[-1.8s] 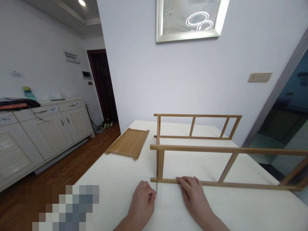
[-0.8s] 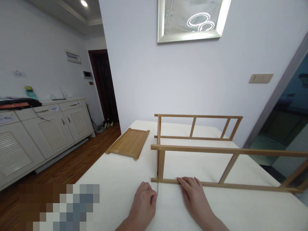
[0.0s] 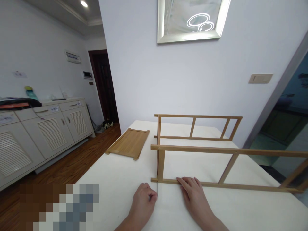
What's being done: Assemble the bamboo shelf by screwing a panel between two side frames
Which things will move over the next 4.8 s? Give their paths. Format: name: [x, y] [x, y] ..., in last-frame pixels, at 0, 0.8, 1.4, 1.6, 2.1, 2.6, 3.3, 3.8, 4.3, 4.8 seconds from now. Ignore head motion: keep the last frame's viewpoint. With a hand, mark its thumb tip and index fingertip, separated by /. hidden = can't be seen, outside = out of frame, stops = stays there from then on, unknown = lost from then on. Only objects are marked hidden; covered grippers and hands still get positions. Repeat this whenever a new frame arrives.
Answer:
left hand: [152, 195]/[157, 200] [151, 193]/[155, 198] [153, 193]/[156, 196] [153, 193]/[155, 196] [154, 193]/[155, 197] [153, 193]/[155, 195] [155, 199]/[160, 198] [157, 193]/[160, 200] [163, 201]/[165, 206] [161, 192]/[156, 194]

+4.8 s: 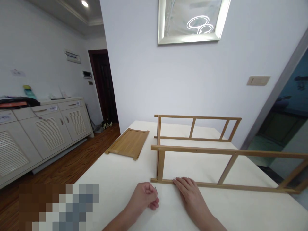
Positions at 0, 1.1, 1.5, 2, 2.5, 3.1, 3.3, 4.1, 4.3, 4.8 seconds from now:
left hand: [161, 192]/[156, 194] [156, 195]/[153, 196] [152, 196]/[155, 197] [149, 197]/[153, 197] [148, 197]/[153, 198] [148, 197]/[153, 199] [149, 196]/[154, 199] [149, 194]/[154, 197] [149, 193]/[154, 196] [154, 195]/[160, 200]

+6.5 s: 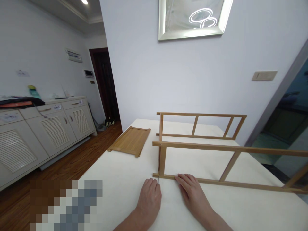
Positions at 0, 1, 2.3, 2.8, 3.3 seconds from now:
small metal hex key: [158, 180] [160, 184] hidden outside outside

